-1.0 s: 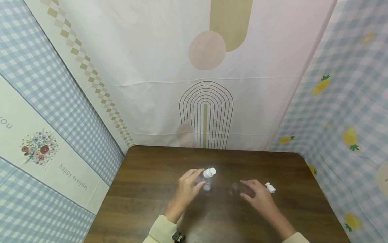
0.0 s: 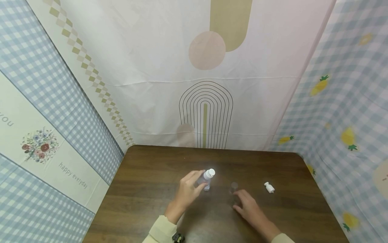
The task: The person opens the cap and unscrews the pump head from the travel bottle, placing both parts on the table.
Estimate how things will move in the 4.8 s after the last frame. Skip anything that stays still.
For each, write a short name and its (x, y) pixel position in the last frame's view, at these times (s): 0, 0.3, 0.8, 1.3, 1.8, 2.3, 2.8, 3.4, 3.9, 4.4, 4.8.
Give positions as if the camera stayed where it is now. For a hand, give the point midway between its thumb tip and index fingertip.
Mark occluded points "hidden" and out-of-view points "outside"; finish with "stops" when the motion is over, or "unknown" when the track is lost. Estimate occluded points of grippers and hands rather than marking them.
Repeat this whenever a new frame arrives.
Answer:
clear lavender travel bottle: (201, 180) (202, 181) (205, 180) (208, 179) (213, 180) (215, 181) stops
white pump head: (209, 174) (210, 176) (215, 176) (220, 177) (224, 180) (226, 181) (227, 178) stops
left hand: (208, 177) (209, 179) (212, 179) (214, 177) (217, 179) (219, 180) (220, 177) stops
right hand: (235, 200) (234, 200) (239, 185) (229, 176) (226, 176) (226, 180) (227, 178) (229, 173) (229, 178) (228, 176) (230, 175)

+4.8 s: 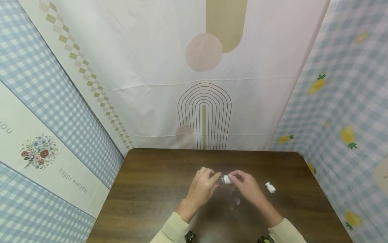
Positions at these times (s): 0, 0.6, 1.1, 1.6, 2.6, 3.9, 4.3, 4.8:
clear lavender travel bottle: (218, 180) (217, 180) (217, 180) (217, 180) (217, 181) (212, 181) (210, 182) (206, 182)
white pump head: (229, 180) (229, 180) (229, 180) (229, 180) (230, 181) (256, 184) (264, 195) (268, 202)
left hand: (221, 178) (221, 179) (221, 178) (221, 179) (222, 179) (215, 180) (212, 181) (208, 180)
right hand: (230, 176) (228, 179) (230, 176) (228, 179) (229, 179) (255, 180) (264, 191) (268, 200)

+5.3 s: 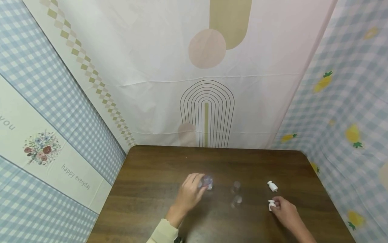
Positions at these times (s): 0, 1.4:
clear lavender travel bottle: (204, 182) (209, 197)
left hand: (207, 181) (213, 196)

